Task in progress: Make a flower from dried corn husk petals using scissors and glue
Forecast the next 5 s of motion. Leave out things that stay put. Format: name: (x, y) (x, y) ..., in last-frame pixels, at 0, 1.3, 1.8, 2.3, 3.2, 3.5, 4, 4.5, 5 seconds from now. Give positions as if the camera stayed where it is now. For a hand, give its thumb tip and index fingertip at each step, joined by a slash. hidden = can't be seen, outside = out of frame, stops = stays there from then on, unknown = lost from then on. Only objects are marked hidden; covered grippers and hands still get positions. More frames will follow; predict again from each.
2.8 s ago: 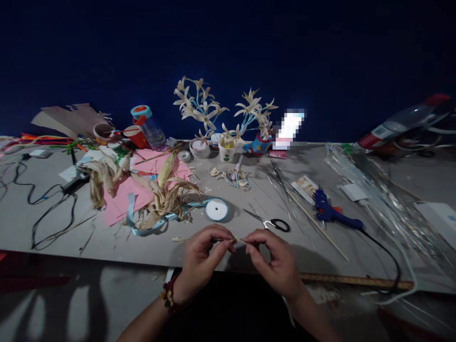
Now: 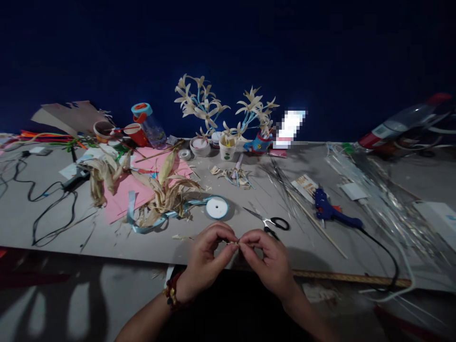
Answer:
thin dried corn husk strip: (237, 243) (234, 243) (236, 240) (238, 242) (239, 244) (240, 247) (242, 243) (239, 240) (244, 236)
left hand: (234, 243)/(236, 243) (230, 243)/(233, 236) (230, 239)/(232, 238) (231, 240)/(231, 244) (228, 238)/(233, 236) (227, 236)/(233, 236) (228, 234)/(232, 235) (228, 231)/(233, 232) (236, 237)/(243, 236)
right hand: (242, 242)/(238, 248) (244, 243)/(243, 248) (244, 241)/(243, 245) (249, 240)/(247, 244) (248, 245)/(247, 250) (247, 246)/(245, 252) (249, 246)/(247, 250) (258, 254)/(254, 255) (252, 238)/(249, 240)

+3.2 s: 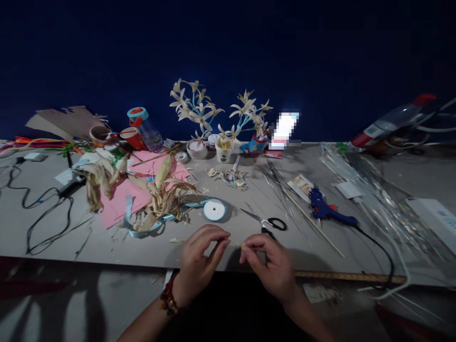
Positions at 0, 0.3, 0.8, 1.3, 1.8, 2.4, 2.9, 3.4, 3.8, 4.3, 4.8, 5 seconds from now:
thin dried corn husk strip: (235, 246) (237, 248) (238, 244) (235, 241) (240, 237) (240, 239) (238, 240) (241, 238) (240, 242) (241, 244) (235, 245) (231, 242)
left hand: (225, 240)/(229, 238) (223, 238)/(229, 238) (224, 236)/(229, 237) (224, 233)/(229, 234) (233, 238)/(239, 238) (234, 241)/(239, 243) (233, 240)/(237, 242) (235, 239)/(241, 241) (237, 233)/(238, 236) (238, 236)/(239, 238) (233, 236)/(233, 236) (230, 235)/(229, 235)
right hand: (245, 246)/(243, 252) (243, 248)/(241, 253) (246, 247)/(244, 252) (255, 255)/(251, 257) (248, 239)/(245, 241) (247, 238)/(246, 245) (245, 243)/(239, 245) (247, 238)/(246, 242) (258, 228)/(256, 232) (256, 209)/(257, 205) (255, 206)/(255, 198) (265, 205)/(265, 205)

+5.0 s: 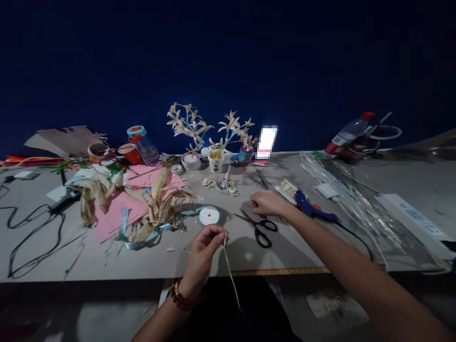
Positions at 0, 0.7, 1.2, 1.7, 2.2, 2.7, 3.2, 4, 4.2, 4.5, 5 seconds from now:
left hand: (224, 233)/(224, 235) (228, 236)/(226, 234) (228, 245)/(227, 240) (224, 235)/(221, 238) (223, 233)/(219, 239) (224, 234)/(219, 240) (223, 231)/(220, 239) (228, 234)/(230, 238) (227, 233)/(229, 235) stops
right hand: (256, 208)/(256, 209) (233, 236)/(230, 238) (233, 244)/(230, 249) (236, 247)/(235, 252) (234, 252)/(232, 258) (233, 253)/(231, 258) (233, 251)/(231, 257) (237, 247)/(235, 253) (239, 249)/(237, 256) stops

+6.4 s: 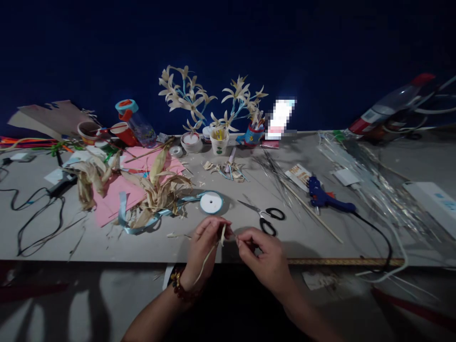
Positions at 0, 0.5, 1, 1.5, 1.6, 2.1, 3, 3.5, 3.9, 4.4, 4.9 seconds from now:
left hand: (221, 220)/(227, 224) (228, 227)/(226, 222) (228, 226)/(227, 224) (230, 226)/(230, 229) (229, 226)/(230, 230) (229, 228)/(232, 232) (222, 230)/(230, 229) (223, 233)/(232, 229) (222, 233)/(231, 229) (225, 234)/(235, 229) (225, 237)/(231, 238)
right hand: (242, 241)/(239, 249) (242, 243)/(236, 247) (241, 243)/(234, 247) (239, 241)/(232, 246) (240, 241)/(232, 246) (241, 243)/(233, 250) (243, 247)/(236, 251) stops

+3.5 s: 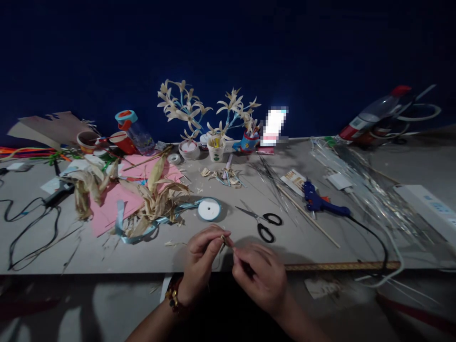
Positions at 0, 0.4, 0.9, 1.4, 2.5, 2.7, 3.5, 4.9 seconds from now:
thin dried corn husk strip: (226, 241) (225, 241) (227, 242) (224, 242) (230, 249) (230, 249) (232, 272) (236, 260)
left hand: (220, 239)/(228, 236) (220, 239)/(228, 236) (222, 241)/(232, 236) (222, 244)/(228, 244) (229, 250)/(234, 256) (228, 249)/(233, 255) (237, 266)/(234, 276) (239, 256)/(235, 260)
right hand: (241, 254)/(234, 260) (241, 255)/(234, 262) (241, 255)/(235, 262) (242, 256)/(234, 259) (238, 259)/(235, 271) (237, 261)/(232, 269) (238, 266)/(234, 264) (239, 250)/(241, 253)

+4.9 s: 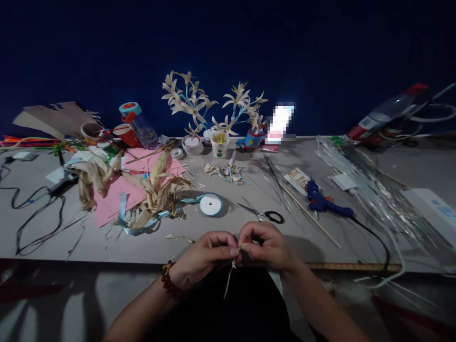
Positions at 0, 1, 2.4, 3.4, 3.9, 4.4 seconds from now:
thin dried corn husk strip: (237, 255) (237, 245) (234, 240) (236, 245) (236, 243) (236, 238)
left hand: (241, 251)/(236, 255) (233, 248)/(235, 253) (228, 239)/(231, 246) (234, 238)/(235, 247) (239, 246)/(231, 250) (229, 237)/(232, 243)
right hand: (241, 245)/(242, 248) (241, 243)/(241, 245) (240, 236)/(239, 240) (240, 240)/(240, 244) (240, 243)/(239, 244) (240, 234)/(239, 236)

